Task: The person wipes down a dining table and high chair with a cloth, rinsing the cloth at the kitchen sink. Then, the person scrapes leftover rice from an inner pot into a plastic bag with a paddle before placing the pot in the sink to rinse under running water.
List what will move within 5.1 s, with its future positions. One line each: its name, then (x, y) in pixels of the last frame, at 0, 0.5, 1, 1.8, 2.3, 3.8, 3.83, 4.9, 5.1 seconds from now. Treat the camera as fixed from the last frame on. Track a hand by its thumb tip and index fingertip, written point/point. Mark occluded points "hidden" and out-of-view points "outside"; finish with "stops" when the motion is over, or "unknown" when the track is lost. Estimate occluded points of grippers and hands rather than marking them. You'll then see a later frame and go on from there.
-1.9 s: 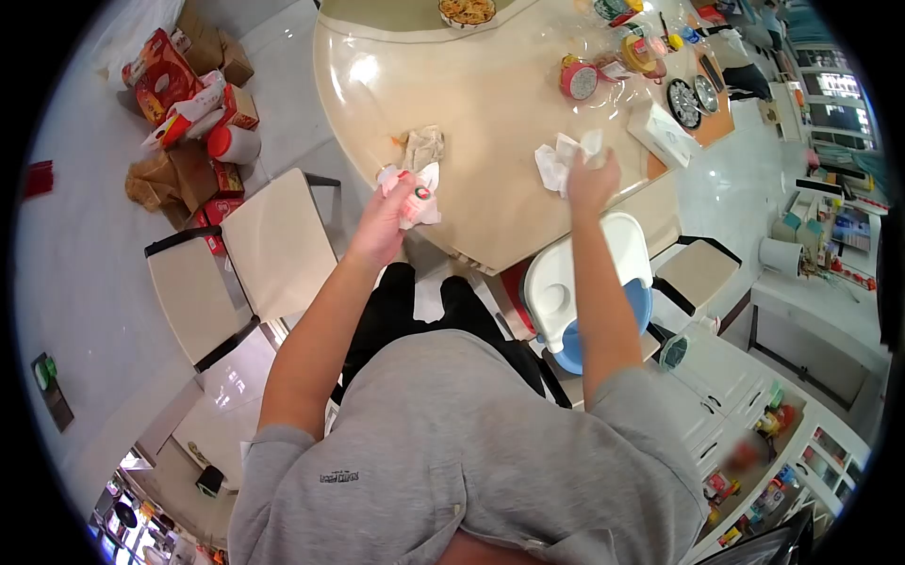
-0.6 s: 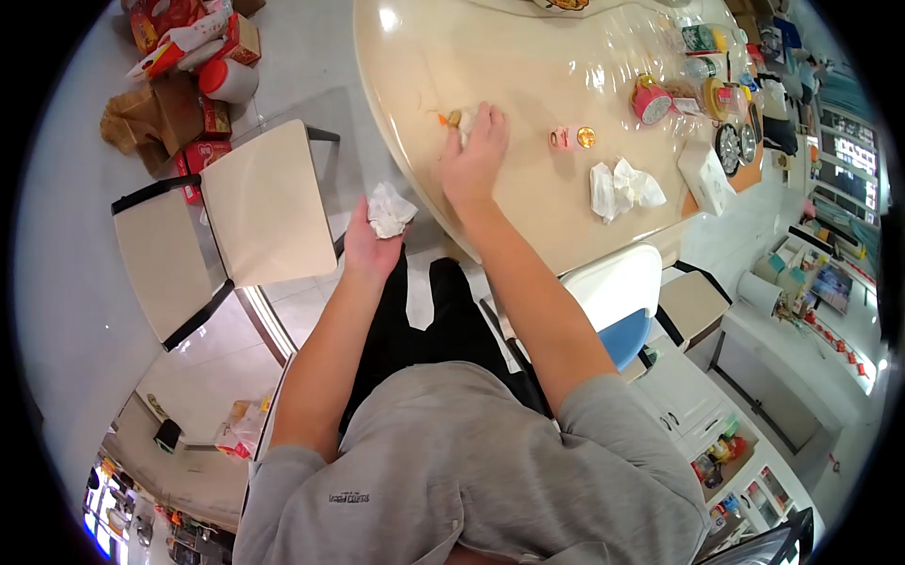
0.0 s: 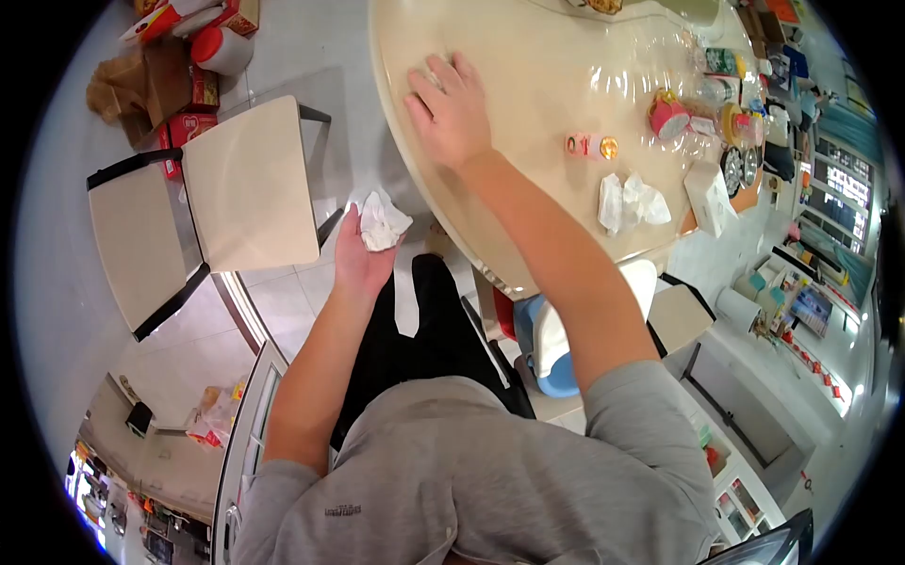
beige wiping cloth: (433, 78) (522, 171) (564, 237) (575, 253) (571, 258) (490, 240) (483, 238) (286, 474) (253, 490)
small pink bottle with gold foil: (590, 145) (590, 145) (590, 145) (590, 145) (590, 145) (590, 145) (590, 145) (287, 457) (229, 455)
small crumpled white tissue: (382, 222) (402, 219) (468, 62) (534, 186) (541, 210) hidden hidden hidden hidden
left hand: (352, 209)/(380, 196) (382, 199)/(399, 191) (477, 97)/(463, 63) (516, 208)/(543, 166) (532, 224)/(536, 217) (513, 202)/(534, 223) (502, 196)/(522, 220) (258, 467)/(265, 458) (229, 485)/(228, 477)
right hand: (421, 99)/(426, 70) (524, 172)/(519, 161) (587, 224)/(576, 212) (599, 244)/(588, 231) (597, 250)/(586, 238) (559, 236)/(596, 206) (582, 215)/(621, 193) (283, 489)/(268, 482) (223, 480)/(210, 472)

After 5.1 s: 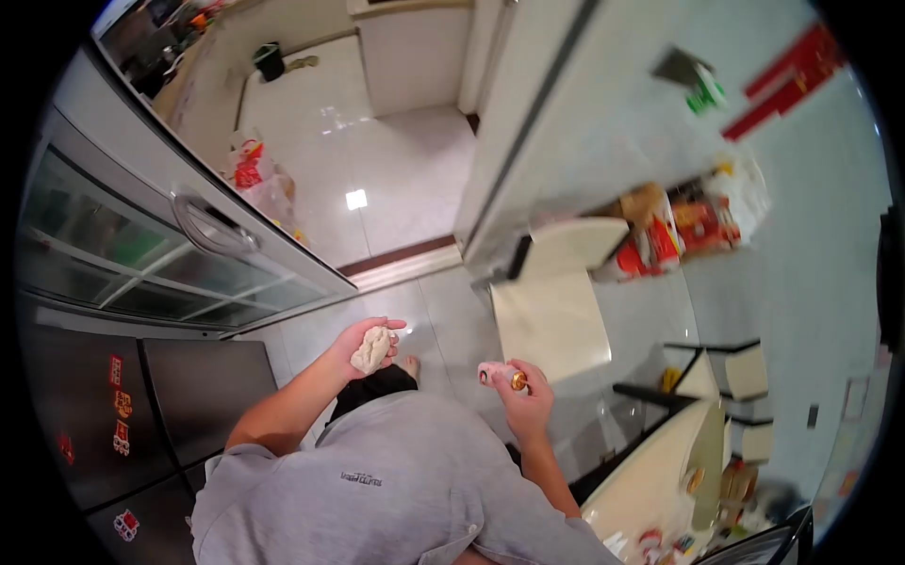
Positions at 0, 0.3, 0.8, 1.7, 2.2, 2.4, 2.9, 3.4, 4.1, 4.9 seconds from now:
beige wiping cloth: (372, 349) (339, 222) (264, 135) (245, 15) outside outside outside outside outside outside
small pink bottle with gold foil: (502, 376) (442, 210) (326, 35) outside outside outside (269, 6) hidden hidden hidden
left hand: (386, 317)/(403, 323) (346, 193)/(363, 194) (255, 125)/(264, 117) (243, 13)/(250, 10) outside outside (252, 0)/outside outside outside outside
right hand: (499, 374)/(512, 362) (433, 200)/(446, 187) (320, 26)/(326, 25) outside outside outside (267, 0)/(271, 3) outside outside outside

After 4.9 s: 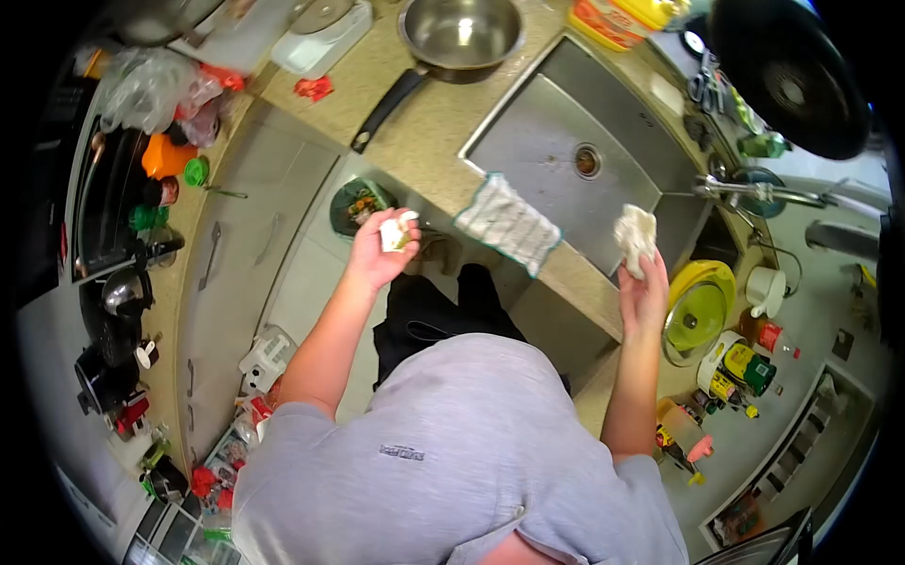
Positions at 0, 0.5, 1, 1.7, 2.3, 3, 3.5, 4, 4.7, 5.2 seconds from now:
beige wiping cloth: (635, 237) (600, 283) (639, 227) (666, 194) (676, 188) (668, 183) (676, 208) (651, 193) (660, 197) (656, 188)
small crumpled white tissue: (397, 232) (352, 210) hidden hidden hidden hidden hidden hidden hidden hidden
left hand: (390, 210)/(407, 211) (333, 208)/(348, 213) (635, 196)/(636, 202) (678, 183)/(673, 184) (673, 190)/(680, 187) (660, 169)/(657, 168) (691, 194)/(693, 206) (675, 184)/(668, 186) (662, 183)/(653, 177) (665, 171)/(658, 173)
right hand: (644, 258)/(646, 239) (605, 303)/(610, 286) (651, 249)/(647, 230) (700, 208)/(701, 197) (684, 195)/(684, 198) (675, 199)/(676, 201) (687, 220)/(673, 212) (678, 183)/(670, 185) (678, 204)/(676, 186) (671, 191)/(666, 180)

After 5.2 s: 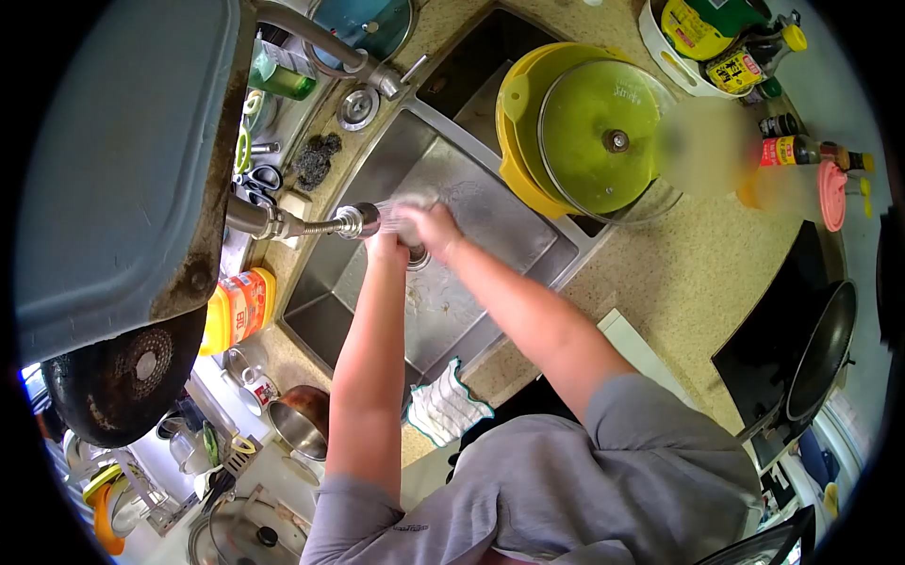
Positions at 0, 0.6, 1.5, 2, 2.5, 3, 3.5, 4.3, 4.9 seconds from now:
beige wiping cloth: (407, 215) (390, 209) (422, 272) hidden hidden hidden (475, 260) (588, 537) (725, 548)
left hand: (382, 201)/(392, 199) (367, 202)/(391, 193) (386, 240)/(410, 247) (413, 379)/(400, 334) (401, 354)/(395, 350) (386, 363)/(369, 370) (415, 326)/(402, 318) (545, 476)/(599, 465) outside
right hand: (401, 208)/(393, 202) (387, 216)/(385, 194) (408, 238)/(412, 244) (414, 370)/(413, 359) (409, 347)/(413, 331) (366, 328)/(365, 320) (444, 291)/(457, 271) (537, 560)/(543, 542) (731, 553)/(732, 544)

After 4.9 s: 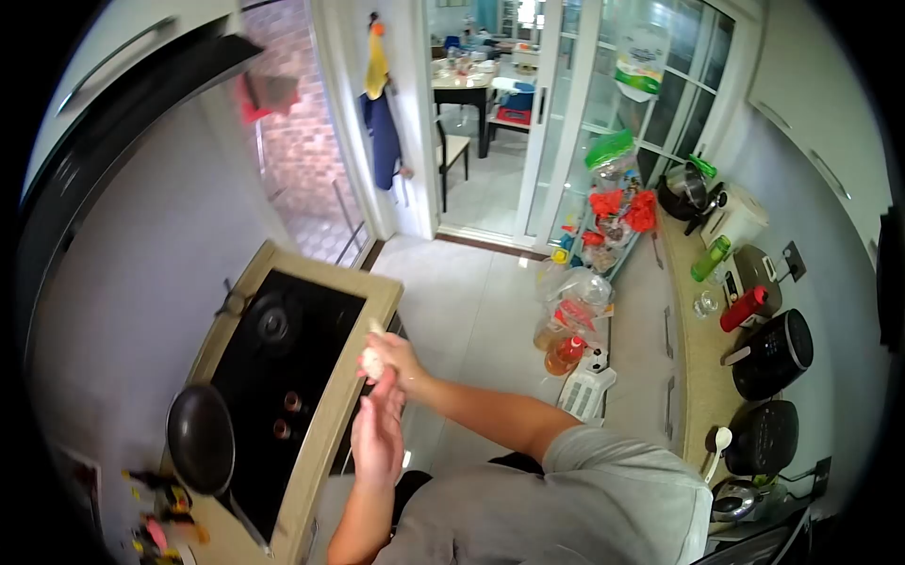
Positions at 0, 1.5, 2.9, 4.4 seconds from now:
beige wiping cloth: (373, 360) (469, 102) (502, 73) (469, 75)
left hand: (359, 400)/(388, 375) (486, 105)/(484, 108) (477, 73)/(476, 70) (457, 69)/(454, 72)
right hand: (371, 336)/(367, 344) (476, 100)/(468, 103) (500, 73)/(500, 73) (467, 77)/(468, 74)

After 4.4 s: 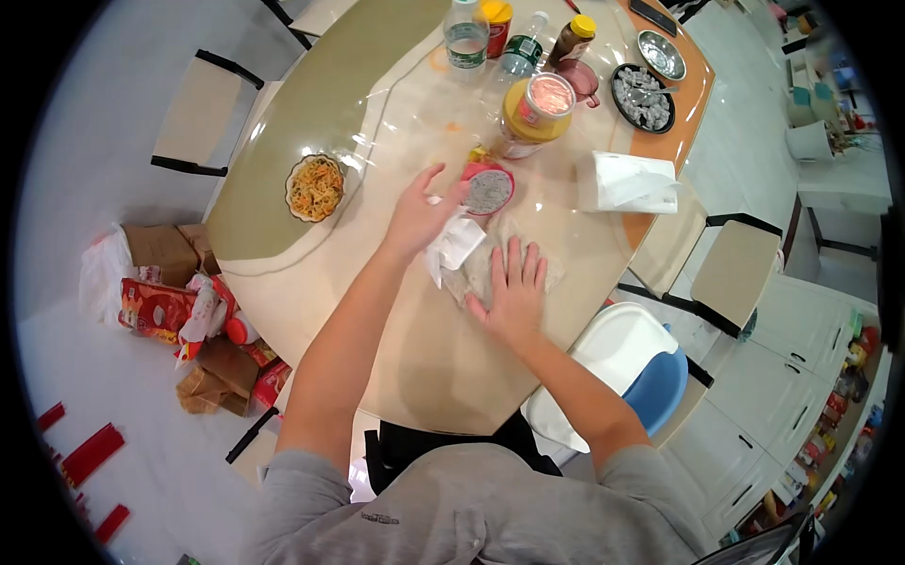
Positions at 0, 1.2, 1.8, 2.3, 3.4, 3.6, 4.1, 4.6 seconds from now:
beige wiping cloth: (503, 268) (442, 211) (447, 255) (298, 206) (319, 367) (358, 307) (431, 399) (477, 405)
large bunch of white tissues: (454, 244) (444, 172) (322, 225) (261, 291) (312, 454) (343, 481) (380, 498) (392, 537)
half dragon fruit: (486, 188) (446, 115) (431, 115) stops
scalloped bowl of shredded food: (315, 188) (315, 188) (344, 186) (417, 203) stops
left hand: (455, 185)/(443, 171) (424, 114)/(439, 120) (317, 176)/(320, 163) (242, 261)/(250, 246) (280, 430)/(297, 425) (312, 458)/(328, 455) (344, 477)/(361, 472) (359, 521)/(375, 517)
right hand: (474, 299)/(501, 253) (404, 232)/(418, 175) (438, 294)/(442, 255) (285, 243)/(288, 207) (327, 395)/(307, 373) (353, 321)/(339, 293) (439, 418)/(425, 399) (456, 418)/(465, 397)

